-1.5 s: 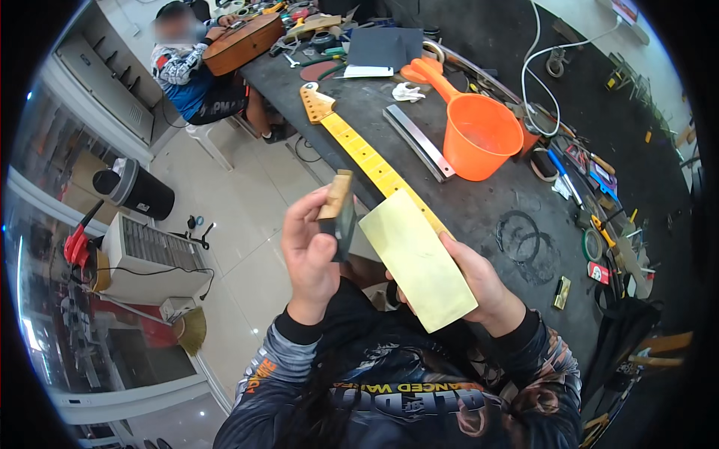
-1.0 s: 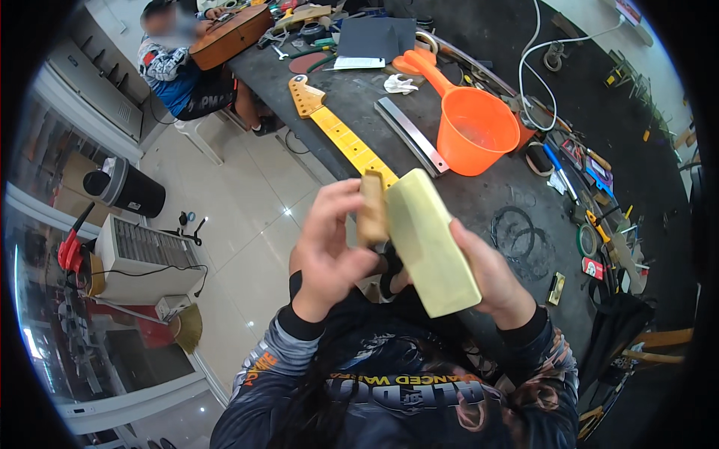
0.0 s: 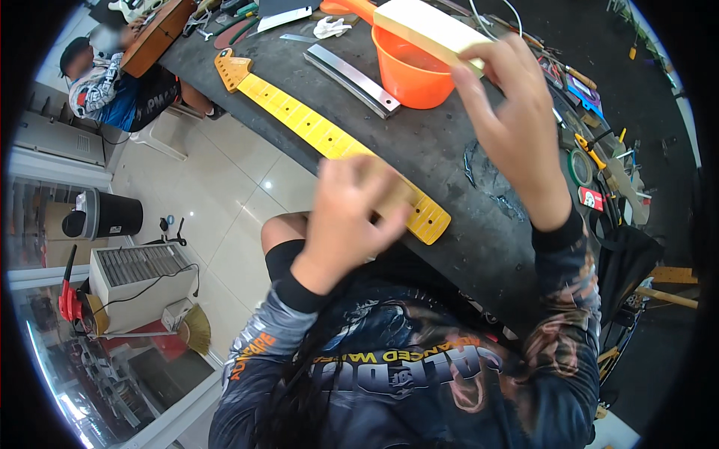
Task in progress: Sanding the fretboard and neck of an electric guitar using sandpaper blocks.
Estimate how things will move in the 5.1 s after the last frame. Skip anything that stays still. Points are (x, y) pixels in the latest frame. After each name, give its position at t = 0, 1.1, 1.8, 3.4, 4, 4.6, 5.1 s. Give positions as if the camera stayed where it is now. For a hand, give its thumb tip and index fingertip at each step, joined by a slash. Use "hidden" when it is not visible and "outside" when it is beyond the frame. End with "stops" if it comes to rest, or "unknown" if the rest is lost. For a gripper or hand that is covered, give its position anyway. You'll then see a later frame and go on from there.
wooden sanding block with dark sandpaper: (391, 198) (422, 234) hidden (381, 204) (367, 196) (353, 187) (407, 228)
pale yellow rectangular block: (433, 35) (463, 71) stops
left hand: (396, 208)/(391, 172) (424, 253)/(429, 218) (376, 210)/(365, 174) (388, 225)/(381, 189) (379, 213)/(365, 177) (382, 214)/(372, 179) (408, 245)/(408, 209)
right hand: (456, 69)/(470, 51) (435, 261)/(459, 202) (442, 253)/(460, 206) (457, 253)/(460, 204) stops

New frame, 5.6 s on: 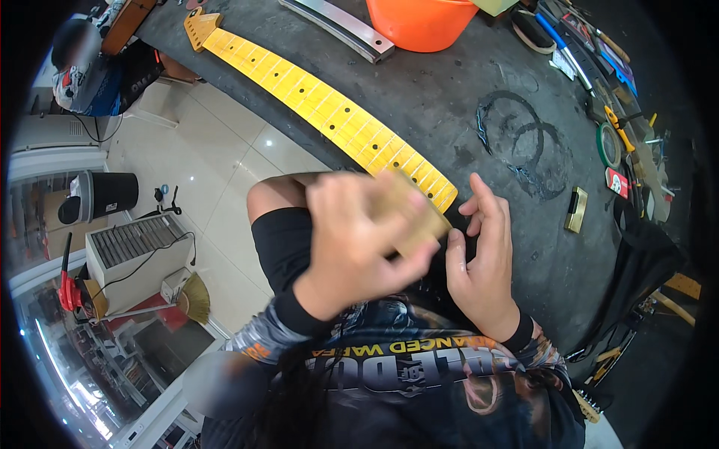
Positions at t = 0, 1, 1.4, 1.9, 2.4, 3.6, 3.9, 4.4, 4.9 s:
wooden sanding block with dark sandpaper: (409, 213) (415, 201) (352, 137) (440, 201) (381, 142) (342, 107) (391, 140) (420, 154) (242, 55)
yellow electric guitar neck: (335, 116) (335, 116) (335, 116) (335, 116) (335, 116) (335, 116) (335, 116) (335, 116) (307, 119)
left hand: (406, 226)/(405, 182) (414, 219)/(412, 177) (388, 172)/(375, 130) (440, 212)/(439, 167) (409, 167)/(396, 130) (384, 140)/(365, 104) (421, 178)/(413, 138) (424, 168)/(411, 130) (252, 48)/(241, 39)
right hand: (462, 237)/(474, 176) (464, 246)/(481, 176) (474, 254)/(492, 177) (478, 256)/(498, 178) (482, 258)/(518, 184) (476, 254)/(508, 183) (478, 251)/(514, 183) (476, 248)/(511, 180) (409, 207)/(440, 149)

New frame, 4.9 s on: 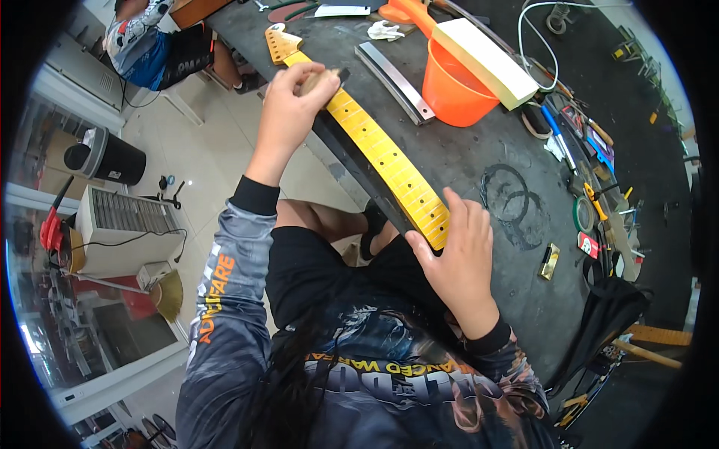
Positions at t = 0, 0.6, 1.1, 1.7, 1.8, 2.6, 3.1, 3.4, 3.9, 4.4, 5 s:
wooden sanding block with dark sandpaper: (321, 83) (439, 222) (367, 123) (432, 204) (391, 153) (329, 87) (379, 144) (356, 114) (400, 159) (320, 89) (338, 116)
yellow electric guitar neck: (376, 148) (393, 158) (400, 166) (393, 156) (411, 174) (384, 148) (402, 168) (388, 153) (419, 188) hidden hidden
left hand: (334, 81)/(323, 70) (443, 228)/(444, 199) (391, 150)/(386, 124) (431, 211)/(438, 183) (399, 166)/(401, 140) (350, 111)/(348, 90) (377, 143)/(376, 116) (361, 125)/(358, 102) (403, 171)/(403, 142) (339, 107)/(334, 84) (352, 137)/(350, 108)
right hand: (420, 238)/(453, 196) (457, 281)/(482, 246) (445, 264)/(471, 230) stops

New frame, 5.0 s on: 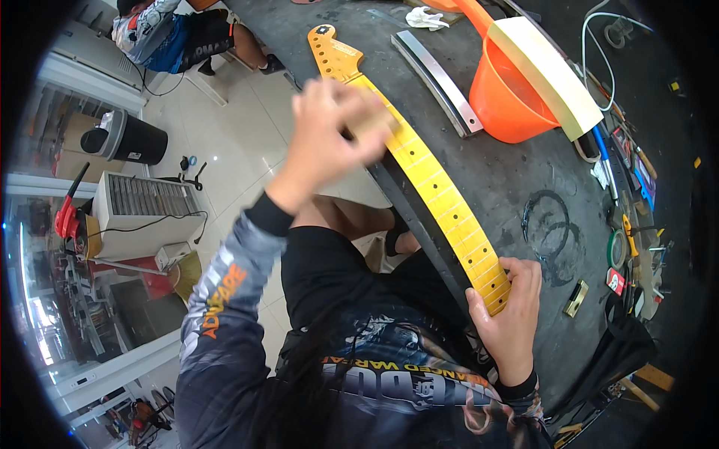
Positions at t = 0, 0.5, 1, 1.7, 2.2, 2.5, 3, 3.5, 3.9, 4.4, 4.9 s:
wooden sanding block with dark sandpaper: (368, 121) (363, 117) (351, 104) (344, 100) (377, 137) (351, 99) (367, 126) (414, 182) (386, 150) (390, 155) (459, 235)
yellow electric guitar neck: hidden (423, 170) (431, 183) (430, 184) (429, 184) (427, 178) (430, 179) (445, 193) (437, 188) (435, 190) (434, 174)
left hand: (385, 147)/(383, 113) (374, 130)/(367, 100) (367, 125)/(360, 98) (362, 123)/(356, 98) (394, 156)/(387, 126) (373, 119)/(361, 94) (375, 127)/(364, 102) (424, 214)/(427, 177) (407, 176)/(404, 143) (405, 177)/(400, 142) (460, 240)/(463, 209)

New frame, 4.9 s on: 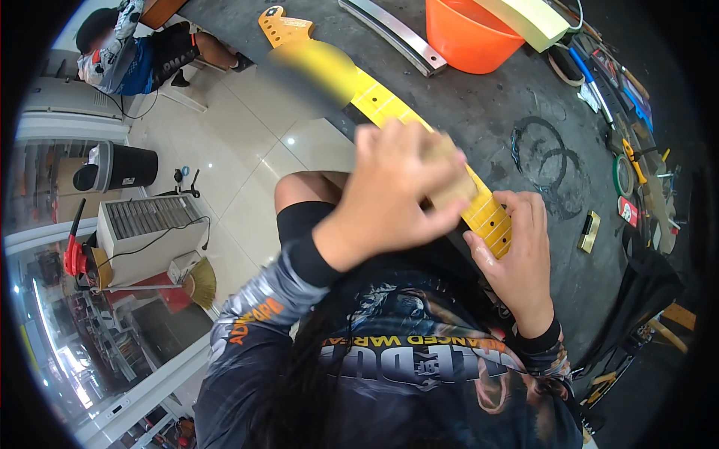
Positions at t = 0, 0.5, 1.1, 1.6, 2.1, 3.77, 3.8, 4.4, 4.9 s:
wooden sanding block with dark sandpaper: (443, 175) (347, 73) (449, 159) (298, 66) (381, 93) (389, 163) (391, 163) (413, 164) (414, 169)
yellow electric guitar neck: (402, 117) (405, 132) (386, 100) (400, 127) (411, 134) (380, 118) stops
left hand: (445, 181)/(441, 146) (384, 94)/(367, 69) (450, 163)/(443, 127) (240, 59)/(313, 39) (400, 112)/(388, 80) (346, 166)/(400, 144) (346, 167)/(401, 143) (430, 208)/(407, 145) (434, 209)/(401, 149)
right hand: (474, 236)/(501, 197) (472, 236)/(506, 186) (473, 236)/(517, 177) (475, 236)/(512, 182) (470, 235)/(506, 180) (420, 204)/(418, 191) (421, 203)/(420, 191) (444, 194)/(446, 184) (448, 189)/(446, 180)

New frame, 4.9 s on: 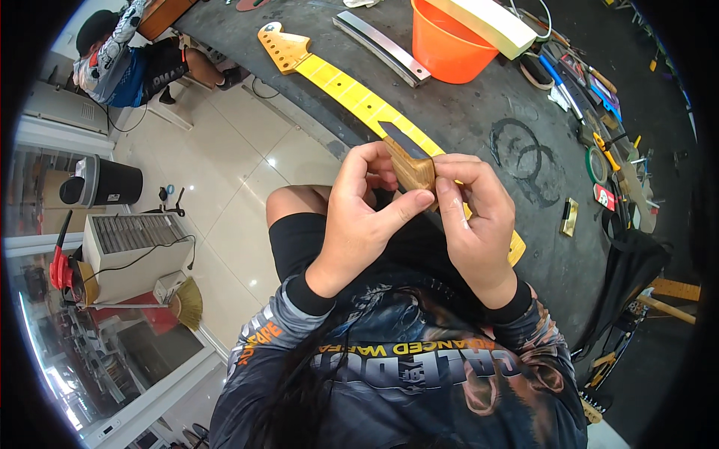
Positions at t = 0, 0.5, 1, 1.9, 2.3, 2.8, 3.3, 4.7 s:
wooden sanding block with dark sandpaper: (411, 164) (402, 171) (403, 175) (416, 168) (415, 181) (420, 186) (393, 136) (350, 93)
yellow electric guitar neck: (388, 119) (388, 119) (388, 119) (388, 119) (388, 119) (388, 119) (437, 147) (419, 134)
left hand: (429, 199)/(397, 150) (415, 188)/(381, 169) (414, 189)/(385, 168) (424, 218)/(409, 101) (418, 204)/(443, 133) (427, 216)/(430, 173) (405, 161)/(397, 125) (378, 112)/(366, 95)
right hand: (441, 180)/(440, 170) (437, 200)/(426, 171) (434, 191)/(419, 171) (428, 187)/(438, 153) (424, 197)/(432, 166) (444, 203)/(448, 177) (479, 217)/(484, 197) (479, 223)/(481, 201)

